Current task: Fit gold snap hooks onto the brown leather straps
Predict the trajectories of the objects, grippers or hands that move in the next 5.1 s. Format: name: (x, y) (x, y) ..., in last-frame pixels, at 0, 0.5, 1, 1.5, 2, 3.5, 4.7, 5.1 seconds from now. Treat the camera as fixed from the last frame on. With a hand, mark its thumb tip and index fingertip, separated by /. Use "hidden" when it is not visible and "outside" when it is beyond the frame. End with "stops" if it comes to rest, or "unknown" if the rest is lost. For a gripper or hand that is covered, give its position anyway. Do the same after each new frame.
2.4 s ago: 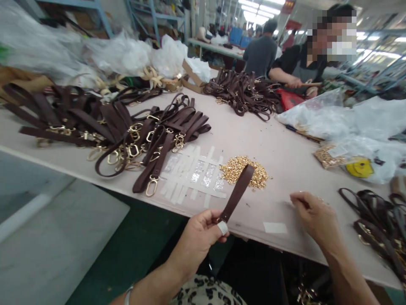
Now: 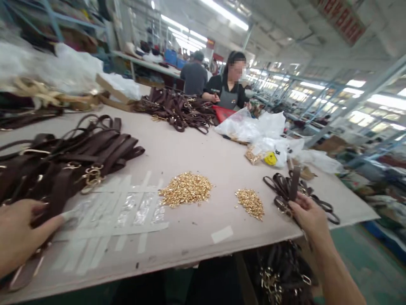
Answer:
brown leather loop strap with gold hook: hidden hidden (87, 257) (99, 247) (116, 242) (140, 248) (179, 223) (186, 223)
right hand: (291, 197)/(293, 191) (222, 222)/(218, 214) (199, 210)/(200, 209) (199, 210)/(199, 210) (153, 269)/(153, 266) (161, 273)/(165, 260) (239, 209)/(234, 206) (234, 208)/(232, 206)

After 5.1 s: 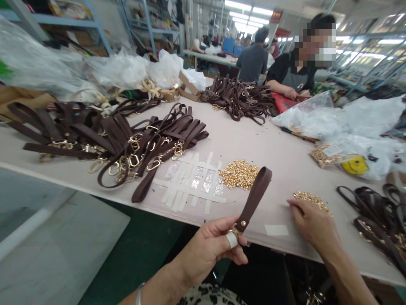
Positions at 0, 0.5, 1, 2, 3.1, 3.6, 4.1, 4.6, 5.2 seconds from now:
brown leather loop strap with gold hook: (253, 201) (263, 230) (258, 226) hidden hidden hidden hidden hidden hidden
brown leather loop strap with gold hook: (145, 185) (145, 185) (145, 185) hidden hidden (155, 205) (180, 204) (191, 178) (227, 193)
left hand: (240, 236)/(248, 219) (242, 244)/(250, 231) (245, 251)/(254, 243) unknown
right hand: (292, 207)/(288, 204) (263, 241)/(263, 237) (254, 248)/(254, 244) unknown

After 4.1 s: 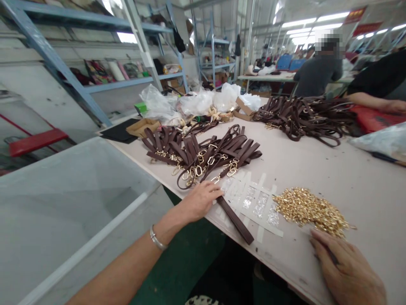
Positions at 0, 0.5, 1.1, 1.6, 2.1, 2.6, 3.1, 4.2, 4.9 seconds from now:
brown leather loop strap with gold hook: (233, 219) (247, 196) (291, 226) (305, 238) (303, 228) (289, 223) (294, 235) (298, 245) (318, 255)
left hand: (210, 199)/(225, 197) (225, 213)/(233, 204) (277, 257)/(286, 245) (271, 264)/(287, 256) (283, 255)/(286, 254) (265, 239)/(271, 243) (282, 260)/(278, 247) (279, 266)/(288, 264) (285, 271)/(291, 259)
right hand: (315, 245)/(311, 231) (315, 252)/(312, 242) (278, 257)/(276, 255) (281, 265)/(284, 266) (352, 266)/(351, 262) outside/(396, 267) (396, 267)/(383, 258) (295, 274)/(293, 279) unknown

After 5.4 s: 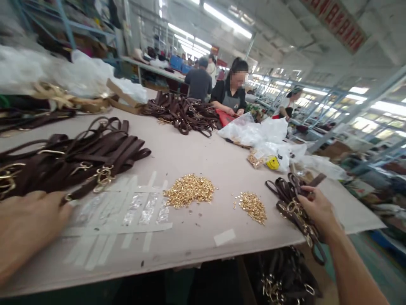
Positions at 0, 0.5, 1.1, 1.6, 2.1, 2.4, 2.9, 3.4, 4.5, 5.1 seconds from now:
brown leather loop strap with gold hook: (93, 190) (100, 190) (104, 211) (153, 219) (168, 223) (172, 226) (187, 229) (195, 231) (182, 228) (201, 236)
right hand: (296, 194)/(299, 188) (221, 220)/(216, 216) (202, 232)/(193, 226) (183, 247)/(182, 248) (166, 264)/(168, 263) (163, 267)/(167, 266) (173, 265)/(180, 259) (236, 207)/(233, 205) (178, 264)/(172, 269) (183, 262)/(197, 233)

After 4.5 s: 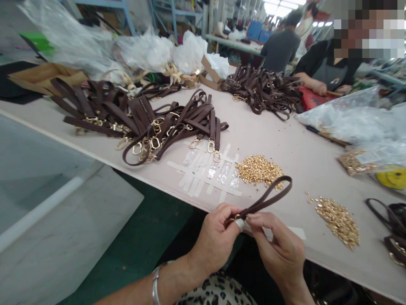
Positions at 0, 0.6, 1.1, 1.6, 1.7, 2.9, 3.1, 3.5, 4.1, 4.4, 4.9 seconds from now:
brown leather loop strap with gold hook: (266, 197) (288, 214) (379, 217) outside hidden hidden hidden hidden hidden hidden hidden
brown leather loop strap with gold hook: (174, 141) (174, 141) (176, 142) (177, 143) (181, 137) (226, 171) (227, 184) (222, 177) (224, 180) (232, 181) (242, 185)
left hand: (242, 221)/(251, 215) (244, 231)/(257, 224) (184, 161)/(186, 157) (168, 152)/(164, 153) (171, 153)/(168, 152) (209, 195)/(213, 182) (213, 198)/(215, 185) (220, 207)/(221, 198) (223, 211)/(223, 201) (229, 212)/(231, 201) (233, 214)/(241, 200)
right hand: (253, 224)/(251, 225) (255, 225)/(268, 209) unknown

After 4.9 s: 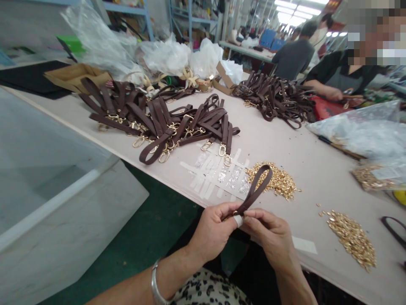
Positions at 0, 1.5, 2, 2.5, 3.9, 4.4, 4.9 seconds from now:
brown leather loop strap with gold hook: (254, 191) hidden (263, 199) (264, 198) (295, 232) hidden hidden
right hand: (245, 218)/(244, 217) (318, 204)/(308, 197) (263, 226)/(262, 223) (254, 224)/(253, 225) (279, 245)/(266, 230) unknown

